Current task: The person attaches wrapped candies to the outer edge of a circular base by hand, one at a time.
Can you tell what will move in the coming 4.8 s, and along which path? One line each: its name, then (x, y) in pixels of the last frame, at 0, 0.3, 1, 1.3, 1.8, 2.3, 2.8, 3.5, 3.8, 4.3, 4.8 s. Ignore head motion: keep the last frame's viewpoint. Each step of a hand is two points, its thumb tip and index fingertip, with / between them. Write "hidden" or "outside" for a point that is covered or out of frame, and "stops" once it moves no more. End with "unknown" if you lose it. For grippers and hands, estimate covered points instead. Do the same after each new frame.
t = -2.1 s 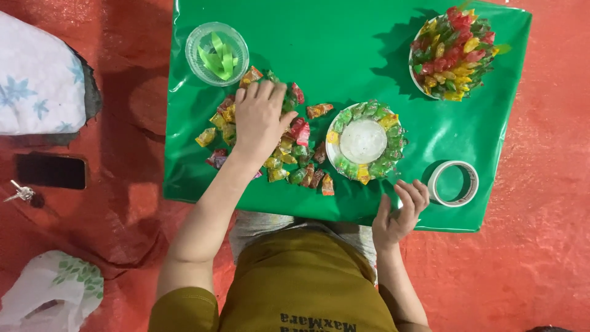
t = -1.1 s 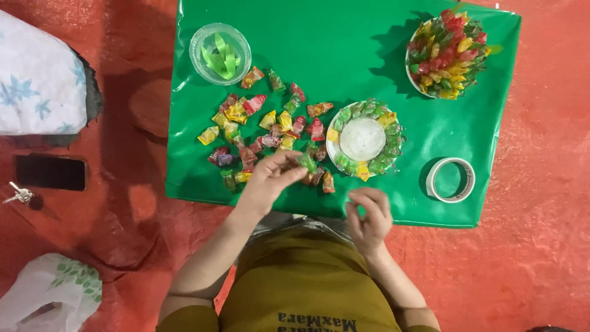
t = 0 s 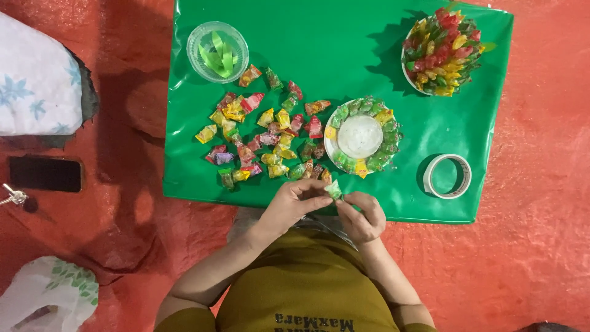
green wrapped candy: (334, 190) (327, 184) (335, 147) (336, 146) (337, 150) (339, 153) (341, 155) hidden hidden hidden hidden
left hand: (331, 201)/(330, 187) (323, 191)/(327, 183) (332, 152)/(334, 146) (337, 150)/(334, 146) (335, 153)/(333, 149) (338, 159)/(336, 156) (341, 164)/(339, 158) (330, 144)/(335, 136) (330, 142)/(335, 135) (336, 134)/(332, 137) (335, 145)/(338, 141)
right hand: (335, 204)/(334, 203) (331, 204)/(330, 200) (368, 177)/(367, 175) (375, 170)/(376, 167) (380, 167)/(388, 157) (383, 168)/(397, 154) (383, 167)/(400, 154) (343, 166)/(337, 156) (341, 160)/(339, 151) (343, 164)/(339, 153) (338, 161)/(346, 151)

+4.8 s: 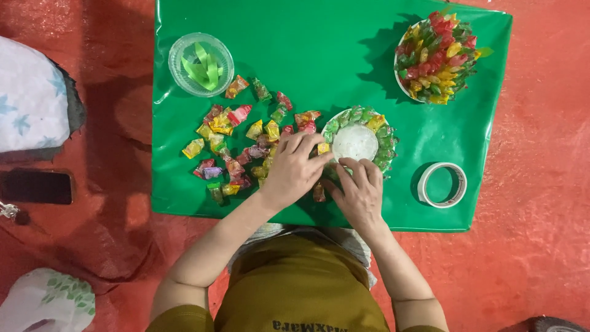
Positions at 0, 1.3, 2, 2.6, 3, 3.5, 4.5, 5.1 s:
left hand: (325, 161)/(329, 157) (346, 188)/(346, 174) (358, 192)/(357, 177) (340, 180)/(330, 170) (314, 176)/(307, 164) (265, 131)/(270, 127) (277, 146)/(274, 134) (287, 127)/(288, 107)
right hand: (330, 174)/(337, 165) (365, 181)/(368, 177) (368, 182)/(370, 171) (363, 184)/(372, 171) (374, 187)/(384, 172) (403, 188)/(406, 178) stops

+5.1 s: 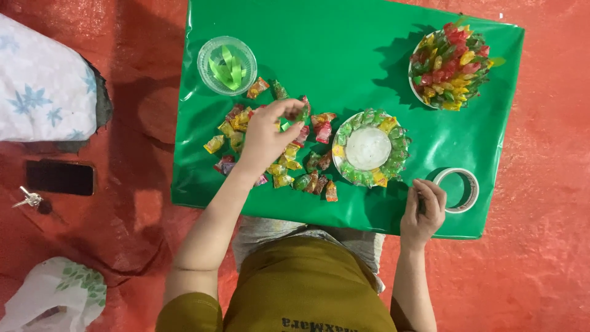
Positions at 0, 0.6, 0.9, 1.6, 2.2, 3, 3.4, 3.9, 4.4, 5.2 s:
green wrapped candy: (301, 113) (310, 158) (337, 211) (337, 216) (337, 210) (338, 210) (336, 206) (336, 197) (335, 164) hidden
left hand: (304, 125)/(306, 106) (305, 160)/(320, 148) (335, 220)/(340, 191) (336, 222)/(336, 210) (336, 217)/(336, 202) (337, 218)/(339, 197) (335, 212)/(337, 193) (334, 210)/(335, 193) (328, 170)/(336, 162) (345, 165)/(338, 166)
right hand: (415, 188)/(415, 180) (416, 189)/(417, 184) (360, 213)/(353, 206) (344, 218)/(344, 215) (348, 212)/(344, 209) (346, 208)/(344, 208) (341, 207)/(340, 205) (329, 211)/(333, 211) (347, 176)/(349, 169) (350, 167)/(351, 174)

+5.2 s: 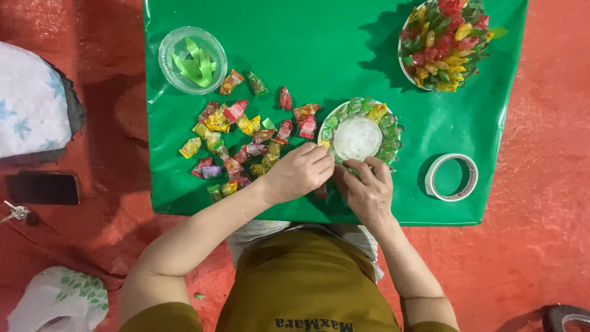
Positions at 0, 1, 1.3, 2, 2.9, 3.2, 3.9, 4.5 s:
round white base ringed with candies: (358, 138) (359, 139) (358, 142) (359, 144) (360, 147) (360, 151) (364, 149) (365, 148)
left hand: (334, 166)/(327, 166) (327, 161)/(333, 150) (329, 155)/(332, 152) (330, 163)/(329, 154) (315, 162)/(312, 135) (318, 155)/(324, 126) (331, 137)/(333, 103) (351, 113)/(358, 89)
right hand: (340, 166)/(342, 173) (334, 174)/(337, 165) (356, 168)/(355, 160) (410, 150)/(418, 130) (413, 155)/(414, 130) (410, 176)/(418, 150) (390, 192)/(418, 166) (420, 137)/(424, 128)

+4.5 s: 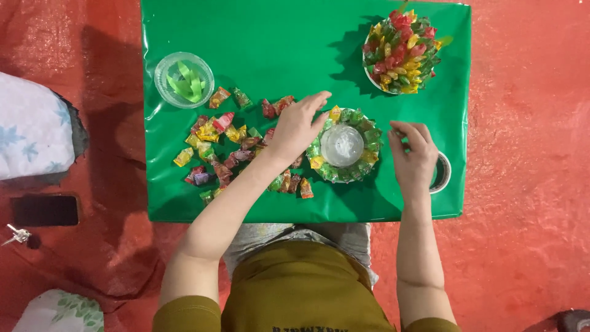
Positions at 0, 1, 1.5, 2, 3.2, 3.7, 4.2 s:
left hand: (327, 114)/(331, 92) (328, 113)/(333, 91) (305, 132)/(307, 109) (295, 172)/(288, 155) (246, 141)/(244, 129) (272, 132)/(266, 118) (270, 145)/(277, 132)
right hand: (391, 132)/(392, 122) (386, 158)/(393, 147) (377, 162)/(382, 157) (375, 175)/(393, 147) (359, 200)/(372, 184) (333, 204)/(339, 189) (330, 203)/(333, 189)

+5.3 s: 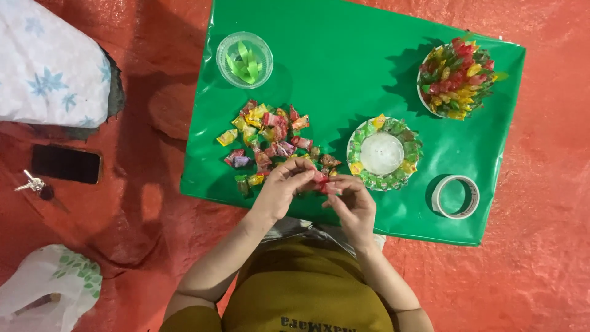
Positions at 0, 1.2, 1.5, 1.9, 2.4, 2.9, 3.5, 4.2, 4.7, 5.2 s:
red wrapped candy: (321, 180) (294, 162) (305, 166) (326, 190) (336, 197) (341, 196) (345, 202) (349, 206) stops
left hand: (314, 173)/(315, 168) (289, 159)/(293, 150) (297, 164)/(304, 152) (320, 191)/(319, 184) (330, 196)/(327, 187) (336, 200)/(331, 191) (346, 207)/(345, 191) (347, 205)/(349, 204) (348, 206)/(347, 207) (349, 202)/(345, 208)
right hand: (329, 194)/(335, 185) (322, 172)/(318, 158) (319, 170)/(319, 155) (341, 186)/(328, 185) (341, 199)/(340, 195) (349, 197)/(348, 195) (354, 198)/(351, 199) (350, 208)/(350, 207) stops

